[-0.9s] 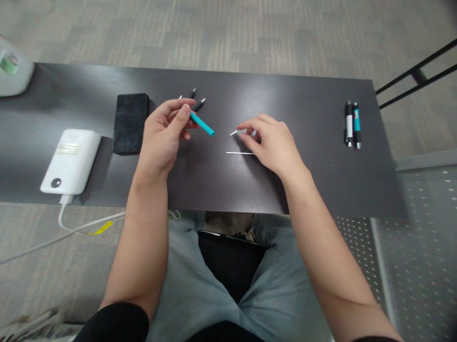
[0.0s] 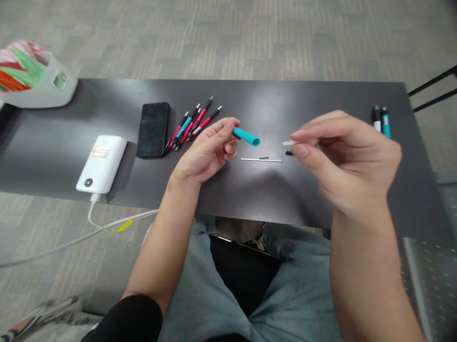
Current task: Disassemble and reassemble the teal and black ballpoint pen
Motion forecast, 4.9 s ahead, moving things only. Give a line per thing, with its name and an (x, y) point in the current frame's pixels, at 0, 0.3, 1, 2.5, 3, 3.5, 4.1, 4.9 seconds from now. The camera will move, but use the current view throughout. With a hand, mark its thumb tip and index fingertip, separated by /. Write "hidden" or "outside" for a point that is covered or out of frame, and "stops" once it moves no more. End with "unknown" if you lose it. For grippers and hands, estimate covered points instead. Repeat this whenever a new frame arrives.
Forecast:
teal pen barrel with black clip: (246, 136) (271, 140) (290, 147) (230, 108) (277, 123) (293, 134) (249, 109) (281, 151)
small white pen plunger: (290, 143) (300, 153) (292, 140) (353, 129) (355, 139) (358, 157) (432, 123) (308, 144)
left hand: (249, 129)/(236, 127) (270, 121)/(246, 130) (313, 155)/(289, 145) (264, 120)/(239, 119) (302, 108)/(274, 104) (321, 114)/(281, 109) (289, 119)/(227, 72) (277, 159)/(284, 156)
right hand: (288, 155)/(293, 139) (297, 161)/(307, 156) (290, 137)/(292, 140) (343, 133)/(358, 125) unknown

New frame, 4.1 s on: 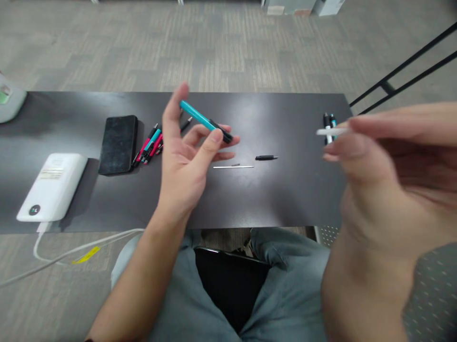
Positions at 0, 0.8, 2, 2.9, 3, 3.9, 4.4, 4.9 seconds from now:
teal pen barrel with black clip: (206, 122) (247, 158) (239, 153) (216, 129) (214, 129) (219, 146) (214, 146) (212, 153)
small white pen plunger: (331, 132) (264, 151) (269, 146) hidden hidden hidden hidden hidden
thin white ink refill: (233, 167) (233, 167) (233, 167) (233, 167) (233, 167) (232, 167) (251, 156) (276, 129)
left hand: (236, 130)/(184, 88) (244, 165)/(251, 162) (237, 160)/(242, 148) (230, 135)/(225, 133) (228, 133)/(224, 133) (223, 152)/(223, 147) (213, 151)/(217, 146) (218, 153)/(214, 150)
right hand: (285, 177)/(325, 125) (264, 152)/(261, 155) (274, 147)/(269, 147) (255, 157)/(252, 157) (253, 159)/(250, 157) (245, 168)/(245, 168) (262, 165)/(266, 166) (283, 143)/(281, 145)

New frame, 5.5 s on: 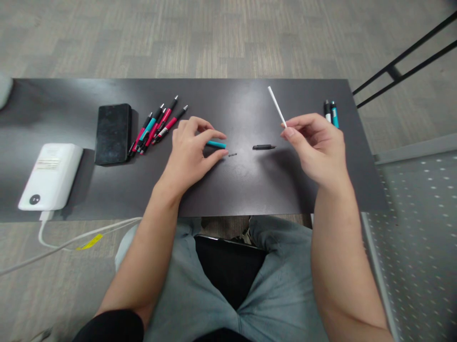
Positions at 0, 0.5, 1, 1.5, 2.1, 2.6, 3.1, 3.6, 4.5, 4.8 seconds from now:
teal pen barrel with black clip: (213, 143) hidden hidden hidden hidden (212, 144) (214, 142) (223, 148) (236, 155) (238, 155)
thin white ink refill: (279, 111) (310, 109) (302, 129) (304, 133) (281, 133) (281, 122) (262, 129) (256, 150) stops
small dark pen spring: (233, 155) (242, 152) (256, 148) (256, 148) (251, 149) (253, 146) hidden hidden hidden hidden
left hand: (226, 152)/(225, 142) (244, 153)/(242, 154) (272, 149)/(245, 144) (271, 148)/(246, 146) (264, 168)/(246, 144) (248, 153)/(232, 132) (219, 145)/(220, 144) (239, 159)/(230, 149) (257, 165)/(242, 157) (256, 165)/(247, 158)
right hand: (279, 129)/(282, 130) (272, 131)/(283, 134) (261, 144)/(269, 141) (261, 149)/(268, 144) (251, 150)/(249, 154) (257, 138)/(254, 138) (268, 143)/(270, 140) (270, 159)/(272, 157) (256, 159)/(264, 164) (256, 157)/(266, 161)

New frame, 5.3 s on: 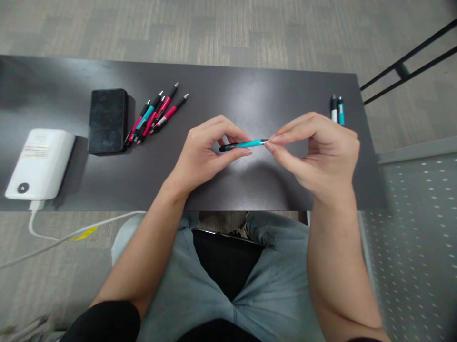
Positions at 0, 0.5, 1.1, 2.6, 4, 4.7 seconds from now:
teal pen barrel with black clip: (241, 145) (241, 147) (243, 146) (227, 137) (234, 145) (232, 141)
black pen grip with silver tip: (265, 142) (265, 142) (265, 142) (285, 132) (265, 145) (262, 142)
thin white ink refill: (264, 143) (266, 145) (262, 141) (244, 134) hidden hidden
small dark pen spring: hidden (282, 145) (273, 138) (250, 133) hidden hidden
left hand: (263, 157)/(246, 148) (263, 162)/(248, 147) (259, 165)/(248, 146) (238, 141)/(233, 139) (247, 149)/(245, 145) (241, 144)/(240, 140)
right hand: (261, 149)/(274, 151) (270, 147)/(274, 147) (265, 161)/(275, 124) (277, 138)/(276, 134) (257, 136)/(255, 140) (263, 129)/(279, 156)

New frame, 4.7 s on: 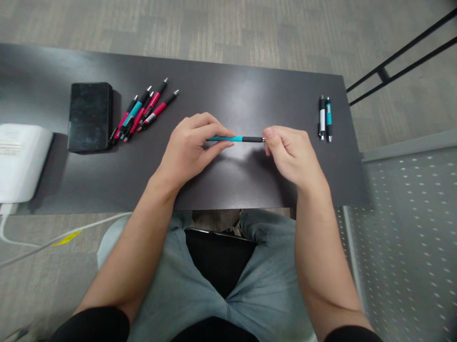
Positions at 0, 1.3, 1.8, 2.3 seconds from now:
black pen grip with silver tip: (253, 140) (259, 132) (253, 135) (257, 129)
left hand: (233, 142)/(232, 138) (236, 140)/(234, 135) (240, 142)/(229, 142) (244, 137)/(231, 137)
right hand: (254, 127)/(270, 154) (262, 118)/(275, 147) (252, 119)/(271, 146) (273, 105)/(260, 139)

